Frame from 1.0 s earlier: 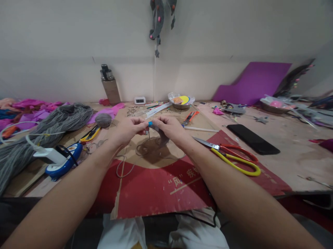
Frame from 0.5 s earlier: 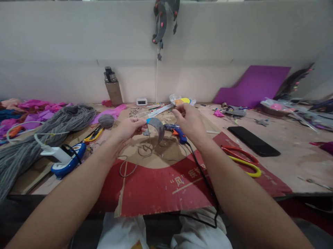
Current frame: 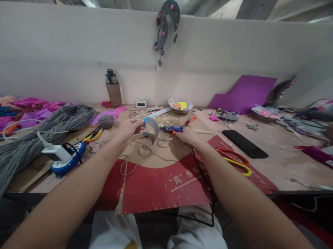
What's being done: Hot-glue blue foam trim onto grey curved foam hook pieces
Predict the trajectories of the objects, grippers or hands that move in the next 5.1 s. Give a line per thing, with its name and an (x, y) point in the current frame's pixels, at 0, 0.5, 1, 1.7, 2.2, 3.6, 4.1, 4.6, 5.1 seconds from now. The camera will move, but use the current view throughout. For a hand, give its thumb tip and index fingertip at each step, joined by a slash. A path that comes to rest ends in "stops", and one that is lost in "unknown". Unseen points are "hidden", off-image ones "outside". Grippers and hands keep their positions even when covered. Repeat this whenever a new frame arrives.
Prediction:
blue hot glue gun: (175, 129) (174, 114) (168, 116) (167, 118) (167, 117) (170, 116) (169, 117) (171, 116) (172, 115)
right hand: (177, 135)/(177, 136) (169, 126)/(172, 118) (167, 129)/(166, 116) (167, 130)/(166, 116) (168, 130)/(167, 117) (169, 129)/(167, 117) (168, 129)/(167, 116) (170, 128)/(169, 118) (170, 127)/(169, 115)

